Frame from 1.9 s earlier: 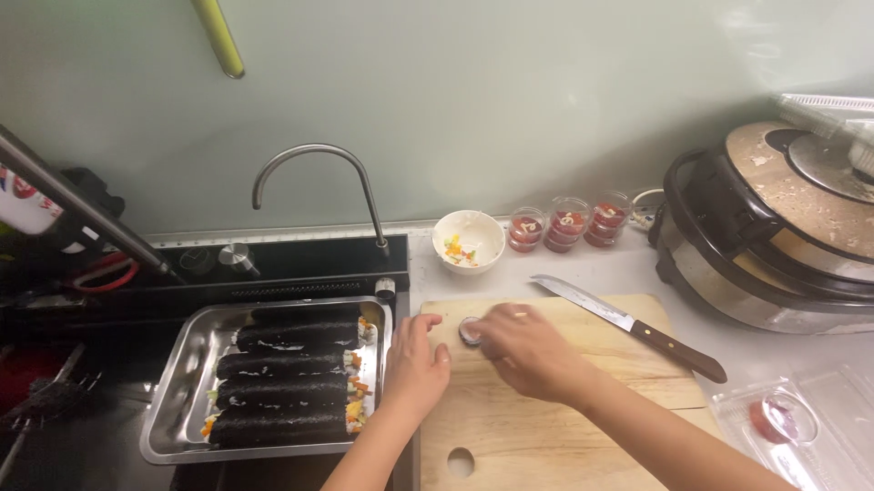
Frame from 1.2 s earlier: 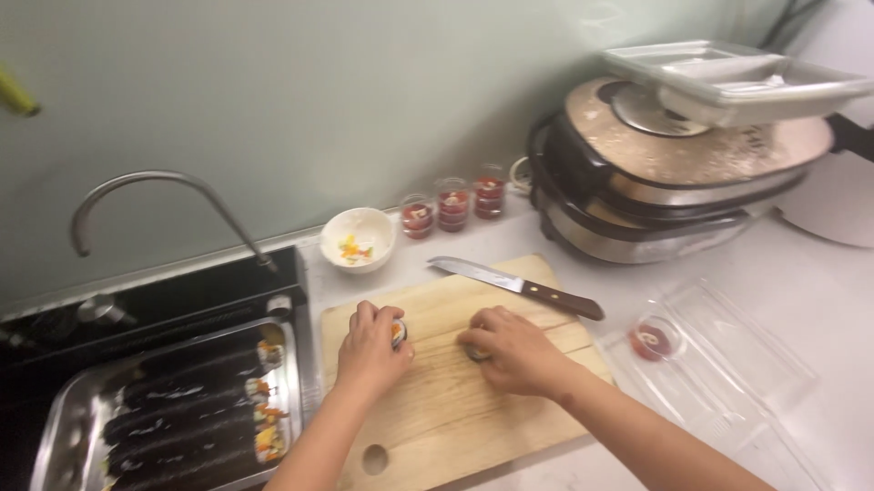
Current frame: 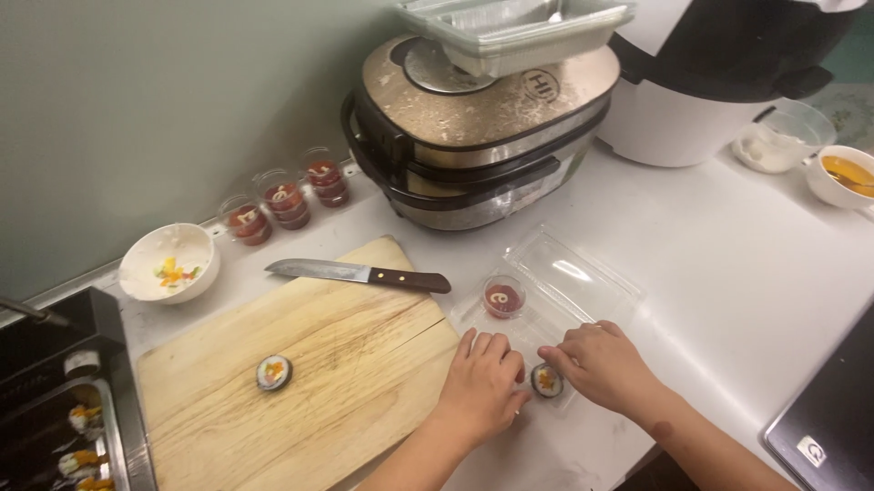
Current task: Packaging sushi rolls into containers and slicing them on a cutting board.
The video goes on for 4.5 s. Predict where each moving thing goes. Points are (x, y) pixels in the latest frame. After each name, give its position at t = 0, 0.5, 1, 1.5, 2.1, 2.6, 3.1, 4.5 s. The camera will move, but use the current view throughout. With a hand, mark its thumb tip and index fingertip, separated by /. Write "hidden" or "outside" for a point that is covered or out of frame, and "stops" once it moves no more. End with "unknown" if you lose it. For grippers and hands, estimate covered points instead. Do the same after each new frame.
sushi slice: (275, 371) (272, 371) (327, 362) (538, 360) (537, 362) (540, 364) hidden hidden
left hand: (522, 396)/(515, 379) (261, 378)/(259, 355) (314, 364)/(298, 333) (522, 345)/(518, 320) (519, 350)/(510, 328) (518, 356)/(507, 326) (125, 430)/(132, 399) outside
right hand: (545, 352)/(563, 366) (346, 373)/(315, 335) (340, 379)/(313, 324) (539, 379)/(560, 322) (552, 366)/(547, 355) (549, 369)/(553, 323) (207, 405)/(194, 394) (38, 446)/(23, 420)

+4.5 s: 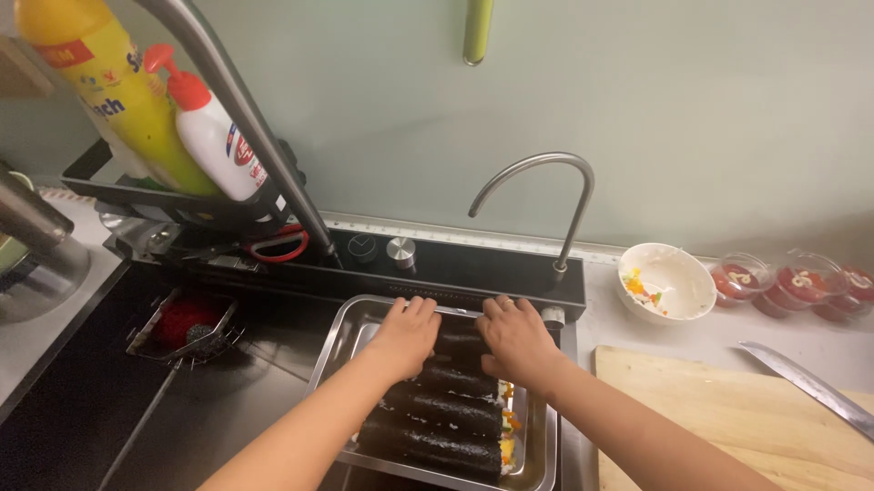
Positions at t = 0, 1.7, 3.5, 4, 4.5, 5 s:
long seaweed sushi roll: (457, 334) hidden hidden hidden outside outside
wooden-handled knife: (840, 405) outside hidden hidden outside outside
right hand: (491, 362)/(494, 335) outside outside outside unknown

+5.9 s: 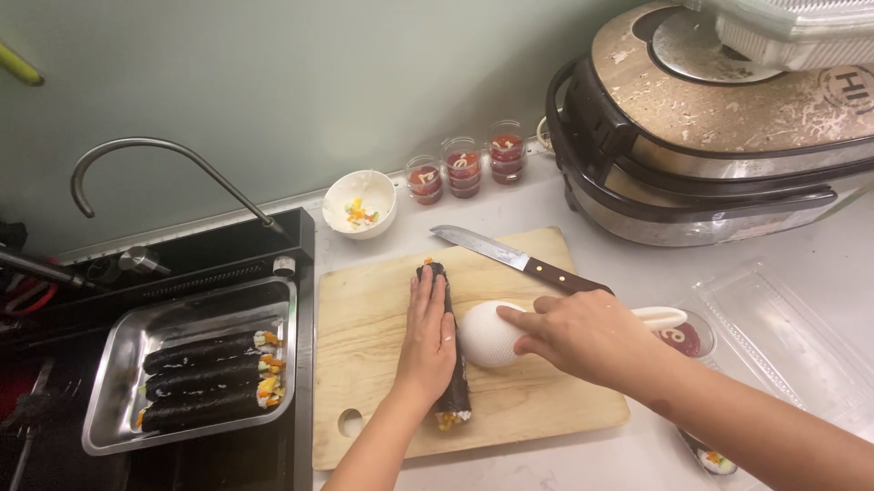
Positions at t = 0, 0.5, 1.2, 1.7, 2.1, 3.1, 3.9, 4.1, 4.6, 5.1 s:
white plastic rice paddle: (553, 330) (555, 330) (553, 324) (562, 295) (524, 258) (562, 273) outside (672, 30) (660, 57) (665, 79)
left hand: (447, 316)/(439, 274) (447, 315)/(436, 274) (444, 316)/(433, 274) (442, 315)/(431, 274) (440, 313)/(430, 273) (444, 306)/(433, 268) (613, 168)/(606, 121) (628, 119)/(624, 81) (632, 97)/(633, 65) (549, 185)/(558, 149)
right hand: (517, 350)/(499, 310) (526, 351)/(503, 314) (524, 351)/(495, 313) (531, 321)/(508, 292) (494, 277)/(480, 247) (550, 262)/(550, 286) (747, 16)/outside (673, 74)/(679, 10) (664, 92)/(660, 43) (599, 145)/(596, 125)

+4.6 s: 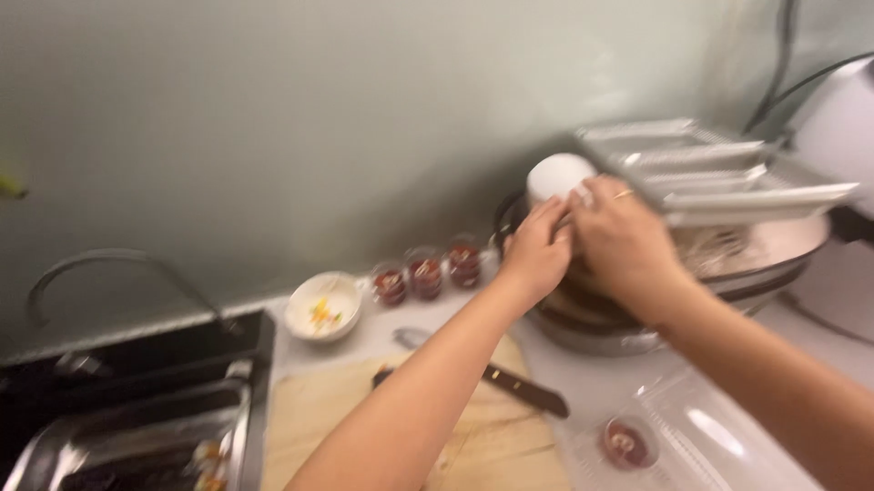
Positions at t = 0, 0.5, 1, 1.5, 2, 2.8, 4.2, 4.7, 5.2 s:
long seaweed sushi roll: hidden (398, 457) (398, 457) (398, 457) (398, 457) (400, 462) (389, 448) (394, 407) (403, 397)
white plastic rice paddle: (580, 202) (584, 221) stops
left hand: (564, 228)/(563, 201) (499, 300)/(506, 268) (367, 435)/(364, 396) (369, 452)/(365, 411) (369, 451)/(369, 410) (374, 434)/(402, 416) (395, 483)/(386, 415) (379, 436)/(385, 384) (384, 418)/(398, 386)
right hand: (586, 229)/(579, 193) (537, 271)/(534, 254) (436, 458)/(438, 450) (420, 402)/(422, 396) (344, 305)/(344, 303) outside/(426, 433) (394, 485)/(391, 421) (411, 431)/(401, 383) (417, 417)/(412, 369)

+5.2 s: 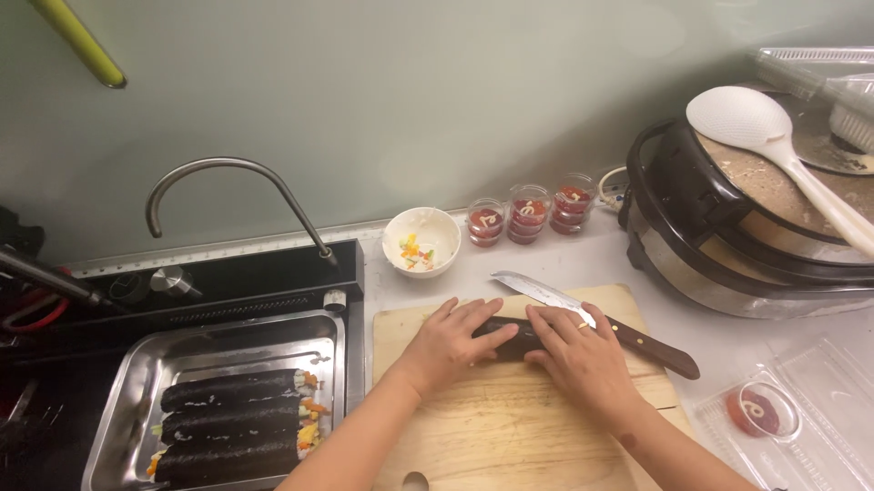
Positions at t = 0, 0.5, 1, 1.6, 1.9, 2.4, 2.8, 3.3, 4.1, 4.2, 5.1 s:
long seaweed sushi roll: (515, 337) (523, 351) (499, 374) (496, 359) (502, 347) (503, 352) (504, 353) (512, 376) (483, 361) stops
wooden-handled knife: (599, 319) (599, 319) (599, 319) (599, 319) (599, 319) (599, 319) (599, 319) (599, 319) (627, 377) (623, 398) (592, 411)
left hand: (492, 357)/(513, 325) (492, 362)/(504, 329) (511, 402)/(500, 338) (505, 387)/(491, 330) (487, 369)/(482, 319) (487, 381)/(492, 330) (500, 378)/(503, 328) (506, 384)/(508, 349) (550, 373)/(541, 322) (554, 370)/(543, 326) (545, 356)/(536, 325)
right hand: (530, 359)/(530, 309) (546, 358)/(538, 322) (520, 393)/(513, 336) (510, 383)/(505, 326) (531, 363)/(509, 309) (537, 379)/(518, 330) (528, 372)/(522, 323) (540, 393)/(526, 329) (636, 401)/(645, 410) (627, 431)/(639, 434) (592, 432)/(611, 434)

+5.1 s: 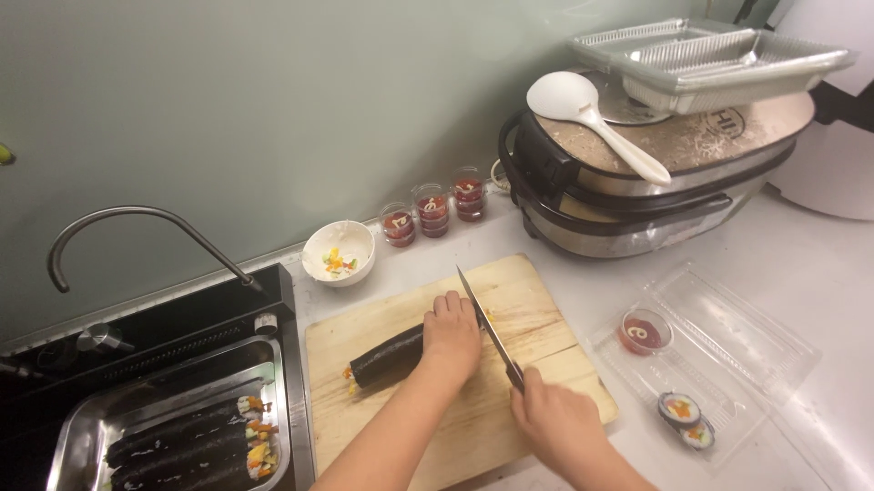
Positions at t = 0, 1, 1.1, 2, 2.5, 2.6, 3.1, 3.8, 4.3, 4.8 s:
long seaweed sushi roll: (414, 348) (406, 373) (406, 375) (399, 358) (399, 361) (399, 361) (390, 365) (369, 362) stops
wooden-handled knife: (509, 366) (515, 342) (529, 342) (497, 364) (478, 346) (491, 363) (511, 394) (565, 362) (582, 351) (567, 373)
left hand: (470, 330)/(458, 305) (416, 342)/(403, 310) (396, 354)/(421, 318) (452, 347)/(442, 311) (452, 337)/(442, 315) (453, 337)/(442, 314) (438, 332)/(425, 295) (464, 304)/(465, 299) (467, 310)/(460, 292) (498, 344)/(476, 290)
right hand: (511, 384)/(529, 382) (523, 363)/(528, 382) (533, 363)/(539, 384) (505, 392)/(521, 383) (488, 371)/(503, 369) (498, 387)/(514, 386) (517, 418)/(535, 409) (589, 380)/(601, 371) (598, 369)/(595, 348) (578, 390)/(577, 365)

